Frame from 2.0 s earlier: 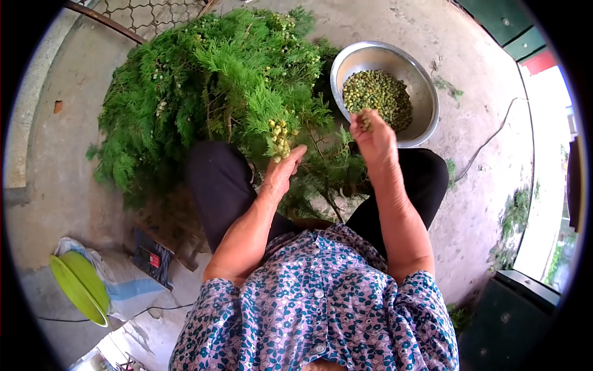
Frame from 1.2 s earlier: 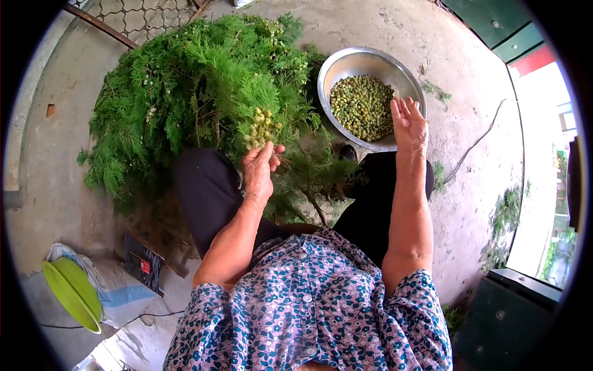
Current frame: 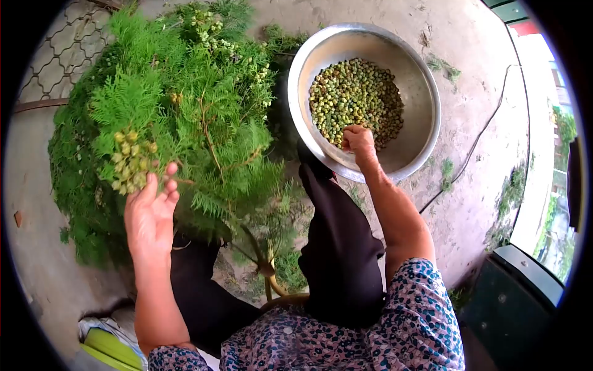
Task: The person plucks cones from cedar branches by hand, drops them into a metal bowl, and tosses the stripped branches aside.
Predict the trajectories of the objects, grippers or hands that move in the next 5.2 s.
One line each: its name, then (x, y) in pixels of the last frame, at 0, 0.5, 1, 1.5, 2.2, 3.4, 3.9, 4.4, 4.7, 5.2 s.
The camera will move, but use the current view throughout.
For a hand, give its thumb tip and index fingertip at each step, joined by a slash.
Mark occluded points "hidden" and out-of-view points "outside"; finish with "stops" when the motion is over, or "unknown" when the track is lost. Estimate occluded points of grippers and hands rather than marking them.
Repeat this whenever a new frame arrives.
cedar branch with cones: (190, 153) (195, 140) (191, 143) (168, 177) (118, 206) (117, 205) (122, 203) (128, 196) (135, 197) (136, 197)
left hand: (151, 173)/(154, 162) (150, 180)/(155, 170) (132, 175)/(135, 161) (139, 164)/(143, 163) (107, 184)/(105, 181) (105, 188)/(103, 173) (107, 184)/(109, 184) (122, 187)/(116, 174) (132, 187)/(127, 173) (137, 192)/(133, 176)
right hand: (344, 131)/(342, 130) (327, 116)/(335, 121) (338, 115)/(337, 117) (302, 101)/(293, 96) (102, 190)/(110, 173) (98, 184)/(104, 183) (114, 162)/(117, 169) (111, 161)/(110, 154) (121, 175)/(110, 156) (125, 172)/(112, 159)

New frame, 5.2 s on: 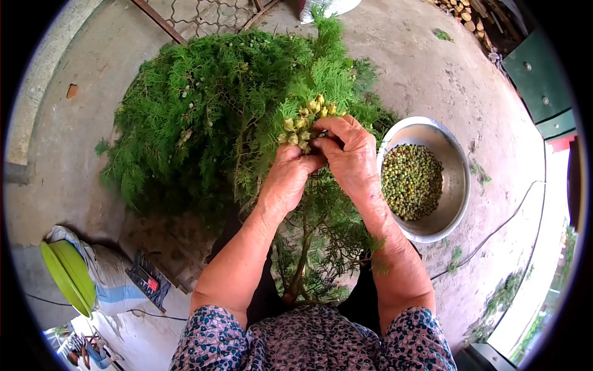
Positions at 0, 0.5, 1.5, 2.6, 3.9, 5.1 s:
left hand: (322, 160)/(328, 149) (310, 140)/(313, 133) (309, 138)/(313, 137) (309, 138)/(309, 150) (312, 137)/(311, 140) (317, 134)/(319, 140)
right hand: (323, 142)/(320, 127) (324, 137)/(330, 131) (335, 125)/(333, 129) (323, 134)/(320, 139) (328, 134)/(326, 128) (322, 128)/(318, 131)

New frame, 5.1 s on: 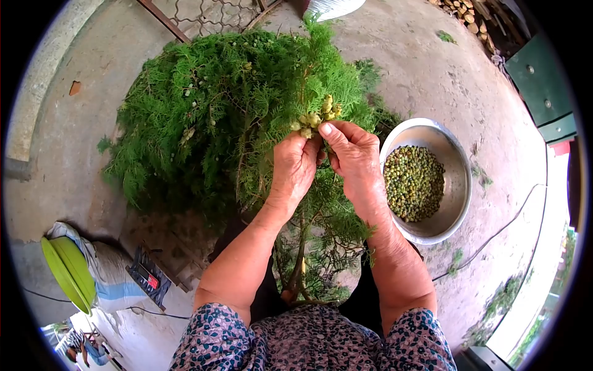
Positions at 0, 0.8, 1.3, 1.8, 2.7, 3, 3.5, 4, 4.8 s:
cedar branch with cones: (317, 162) (318, 163) (319, 167) (321, 165) (324, 168) (324, 167) (329, 165) (340, 170) (343, 172)
left hand: (320, 134)/(322, 140) (318, 133)/(327, 140) (318, 141)/(322, 156) (319, 136)/(324, 146) (323, 138)/(332, 148) (320, 139)/(324, 149) (321, 130)/(323, 142) (328, 132)/(334, 132) (340, 141)/(343, 133)
right hand: (325, 128)/(321, 131) (347, 121)/(344, 121) (320, 140)/(323, 134) (338, 128)/(335, 125) (325, 139)/(327, 137) (327, 139)/(327, 140) (434, 136)/(422, 133) (471, 157)/(465, 149) (360, 140)/(353, 135)

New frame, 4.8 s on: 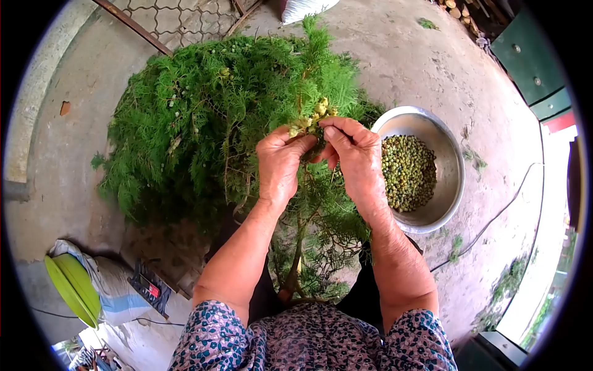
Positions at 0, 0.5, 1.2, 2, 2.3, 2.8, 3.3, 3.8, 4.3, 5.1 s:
cedar branch with cones: (315, 165) (316, 166) (313, 164) (311, 163) (313, 163) (313, 163) (311, 167) (317, 167) (327, 169) (326, 169)
left hand: (310, 134)/(312, 126) (316, 134)/(323, 129) (310, 128)/(316, 124) (310, 131)/(312, 127) (311, 131)/(313, 132) (318, 142)/(317, 144) (313, 142)/(315, 139) (329, 146)/(323, 151) (335, 148)/(332, 152) (326, 150)/(333, 143)
right hand: (329, 132)/(321, 127) (327, 135)/(324, 130) (342, 124)/(338, 120) (338, 123)/(329, 131) (368, 112)/(361, 111) (328, 133)/(326, 126) (319, 145)/(321, 128) (390, 126)/(385, 121) (417, 127)/(418, 123) (464, 130)/(437, 111)

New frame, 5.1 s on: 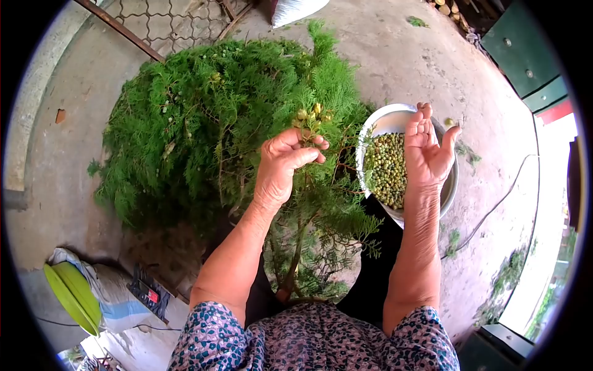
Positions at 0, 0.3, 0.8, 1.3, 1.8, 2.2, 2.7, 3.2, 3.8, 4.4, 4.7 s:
left hand: (314, 148)/(321, 141) (319, 157)/(326, 149) (314, 145)/(313, 129) (313, 138)/(313, 126) (315, 139)/(317, 132) (316, 141)/(318, 132) (303, 134)/(303, 128) (311, 139)/(309, 127) (311, 142)/(312, 130) (310, 141)/(310, 132) (312, 143)/(312, 138)
right hand: (452, 122)/(424, 105) (338, 143)/(338, 126) (338, 159)/(340, 155) (336, 136)/(339, 120) (316, 141)/(328, 126) (329, 128)/(328, 132) (348, 117)/(340, 123) (326, 132)/(324, 120) (327, 136)/(324, 122) (326, 135)/(326, 131) (328, 133)/(326, 134)

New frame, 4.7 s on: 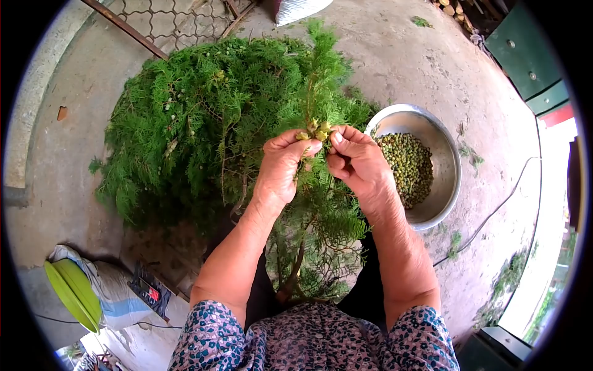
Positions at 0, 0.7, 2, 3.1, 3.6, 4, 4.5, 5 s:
cedar branch with cones: (315, 165) (311, 167) (310, 168) (312, 169) (311, 170) (307, 169) (295, 161) (284, 169)
left hand: (317, 143)/(317, 138) (315, 141)/(316, 138) (317, 142)/(315, 147) (305, 137)/(306, 132) (264, 120)/(278, 140) (268, 123)/(279, 132) (264, 123)/(270, 117) (253, 130)/(258, 133)
right hand: (334, 133)/(332, 134) (323, 136)/(330, 122) (324, 134)/(323, 129) (372, 122)/(365, 122) (435, 141)/(440, 134) (329, 144)/(326, 144) (308, 161)/(307, 149) (327, 146)/(325, 140)

